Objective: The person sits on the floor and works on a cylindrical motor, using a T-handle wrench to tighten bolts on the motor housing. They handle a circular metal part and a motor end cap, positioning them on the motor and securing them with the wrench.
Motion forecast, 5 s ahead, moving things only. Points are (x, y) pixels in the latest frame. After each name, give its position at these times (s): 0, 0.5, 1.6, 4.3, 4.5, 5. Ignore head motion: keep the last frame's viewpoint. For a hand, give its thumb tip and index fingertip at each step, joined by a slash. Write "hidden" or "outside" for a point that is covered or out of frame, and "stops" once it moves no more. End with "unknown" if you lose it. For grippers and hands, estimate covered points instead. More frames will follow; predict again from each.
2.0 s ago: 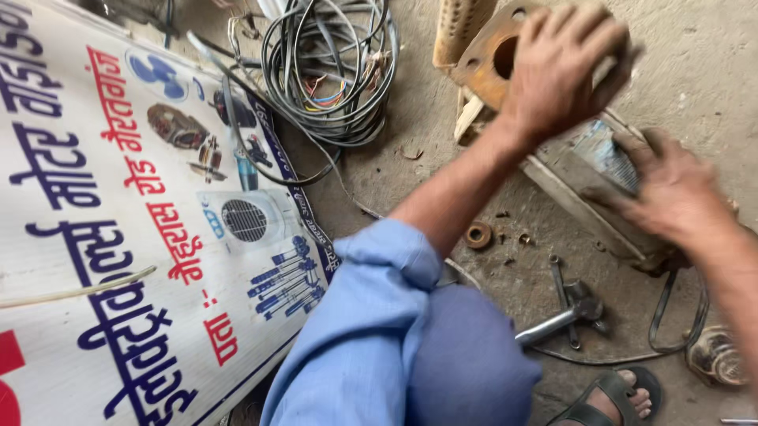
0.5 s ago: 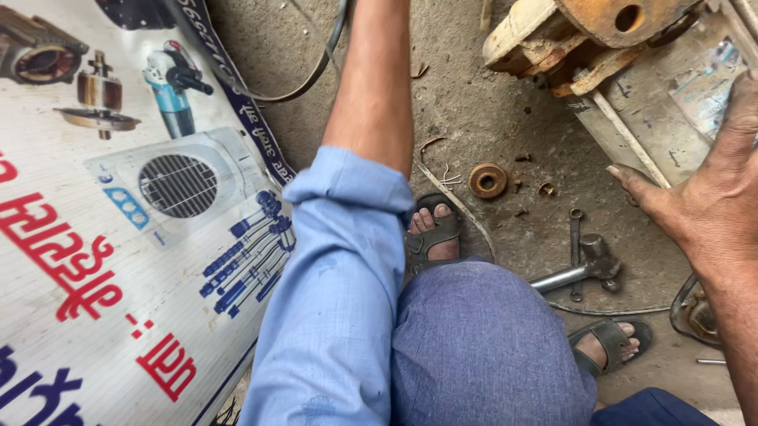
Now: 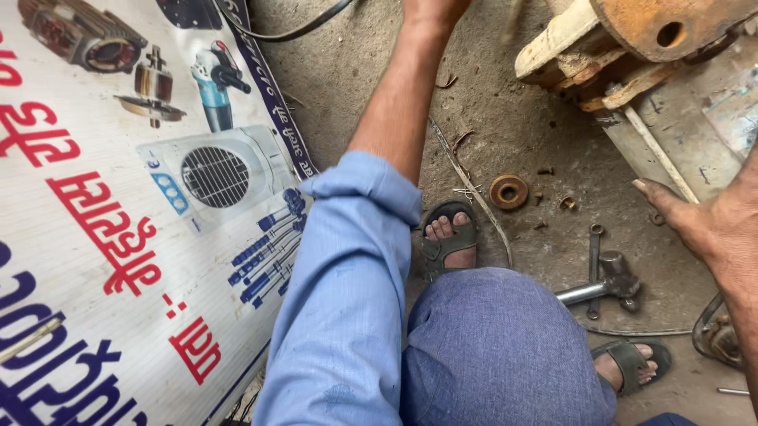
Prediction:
rusty cylindrical pump motor: (675, 101) (668, 97) (645, 75) hidden (729, 226) (729, 226)
coil of grey electrical cable: (308, 21) outside outside hidden hidden hidden
left hand: outside outside outside/(406, 3) (451, 357)/(455, 330) (446, 395)/(457, 360) (457, 398)/(480, 365)
right hand: (639, 188)/(735, 118) (633, 182)/(755, 104) (596, 186)/(701, 101) unknown

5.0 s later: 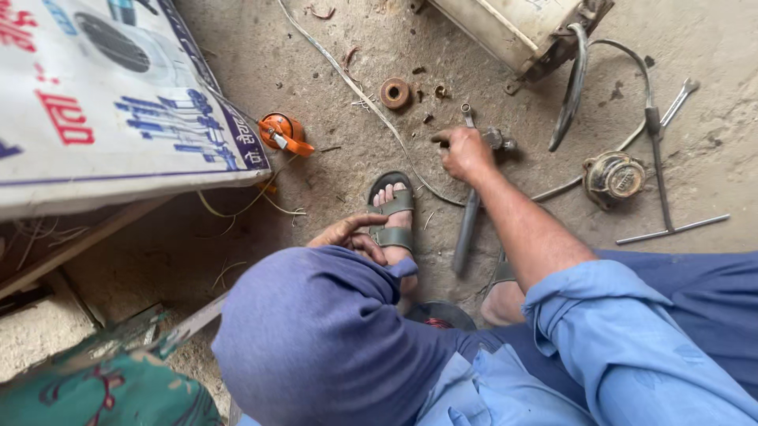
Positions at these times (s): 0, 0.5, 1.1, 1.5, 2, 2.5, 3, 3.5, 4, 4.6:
rusty cylindrical pump motor: (509, 24) (509, 24) (509, 24) (509, 24) outside outside stops
small dark metal nut: (442, 141) (426, 148) (520, 138) (589, 131) (552, 89) (547, 88) (544, 93) (575, 154) (573, 139) (565, 85)
left hand: (373, 262)/(398, 242) (400, 177)/(415, 166) outside outside outside outside outside outside outside outside
right hand: (442, 152)/(435, 138) (424, 164)/(416, 158) (517, 114)/(517, 112) (584, 135)/(591, 127) (568, 70)/(543, 71) (558, 75)/(527, 88) (564, 80)/(532, 89) (571, 150)/(588, 143) (572, 131)/(580, 129) (568, 96)/(577, 82)

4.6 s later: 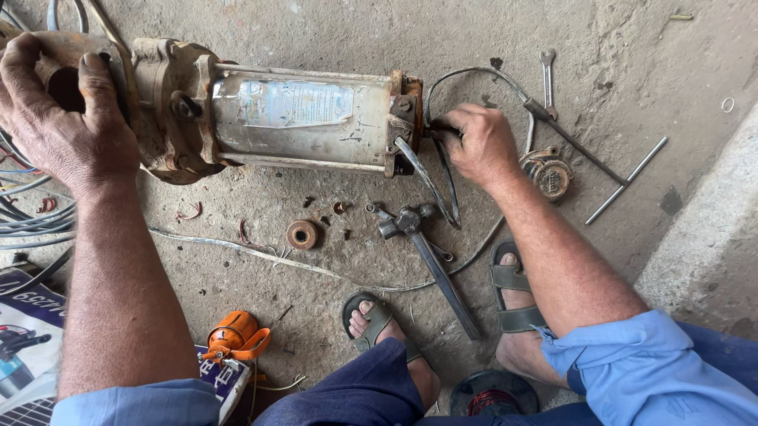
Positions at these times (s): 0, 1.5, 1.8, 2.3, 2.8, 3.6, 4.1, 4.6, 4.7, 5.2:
round rusty disc with centre hole: (302, 234) (302, 234) (301, 233) (375, 225) (418, 196) (448, 133) (442, 129) (463, 127) (479, 131) (519, 142)
small dark metal nut: (436, 127) (229, 233) hidden hidden hidden (371, 277) (369, 275) stops
left hand: (94, 90)/(41, 55) (236, 215)/(208, 202) (323, 238)/(278, 211) (364, 241)/(365, 208) (396, 218)/(396, 206) (387, 275)/(381, 268) (385, 270)/(381, 265) stops
right hand: (445, 133)/(443, 118) (507, 131)/(510, 131) (478, 139)/(479, 137) (412, 223)/(405, 190) (421, 225)/(426, 173) (467, 135)/(450, 113) (456, 140)/(450, 108) (485, 130)/(463, 107) (509, 129)/(476, 106) (558, 159)/(522, 116)

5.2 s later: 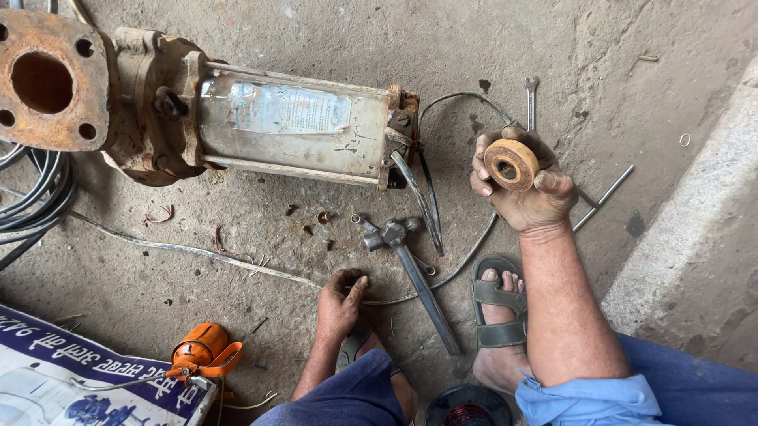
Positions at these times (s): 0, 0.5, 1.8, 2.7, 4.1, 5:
round rusty disc with centre hole: (510, 164) (507, 164) (472, 154) (506, 171) (443, 150) (432, 147)
right hand: (546, 183)/(513, 140) (529, 185)/(508, 138) (464, 185)/(499, 105) (538, 199)/(502, 127) (462, 143)/(438, 137) (448, 123)/(436, 140)

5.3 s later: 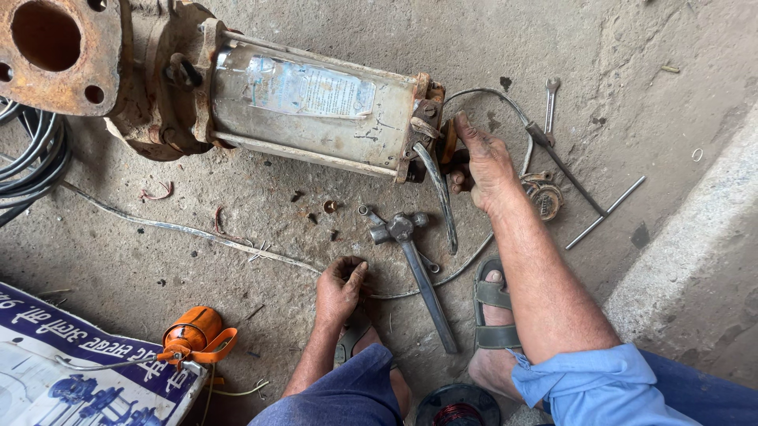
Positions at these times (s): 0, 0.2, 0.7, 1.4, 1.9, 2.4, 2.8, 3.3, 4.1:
small dark metal nut: (348, 270) (349, 270) (349, 270) (347, 271) (346, 271) (347, 269) (333, 259) (342, 222) (483, 185)
left hand: (364, 266)/(361, 263) (364, 266)/(361, 263) (365, 266)/(361, 264) (364, 266)/(361, 265) (363, 266)/(360, 265) (363, 264)/(360, 263) (347, 251)/(339, 244) (356, 221)/(350, 213) (346, 256)/(347, 226)
right hand: (463, 119)/(447, 136) (461, 119)/(448, 137) (463, 119)/(448, 142) (461, 126)/(445, 140) (458, 127)/(452, 126) (455, 125)/(438, 133) (481, 122)/(459, 140) (400, 248)/(404, 244) (477, 184)/(477, 173)

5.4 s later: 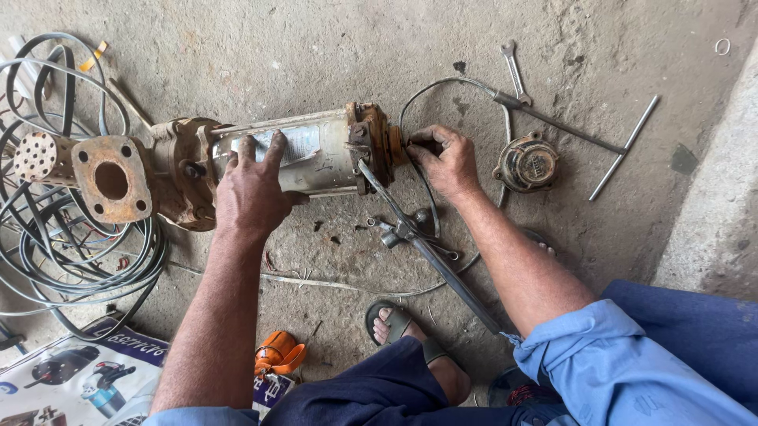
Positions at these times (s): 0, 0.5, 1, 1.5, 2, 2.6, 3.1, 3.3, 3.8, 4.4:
small dark metal nut: (413, 147) (412, 148) (412, 146) (411, 145) (413, 145) (426, 142) stops
left hand: (309, 202)/(281, 136) (306, 202)/(281, 136) (307, 202)/(281, 135) (309, 201)/(281, 133) (309, 200)/(283, 130) (309, 190)/(288, 125) stops
right hand: (412, 150)/(413, 140) (409, 150)/(410, 141) (410, 144)/(409, 138) (409, 129)/(422, 156) (407, 137)/(421, 122) (421, 121)/(440, 133) (410, 132)/(425, 114) (421, 120)/(443, 133) (420, 117)/(430, 133) (416, 124)/(428, 111)

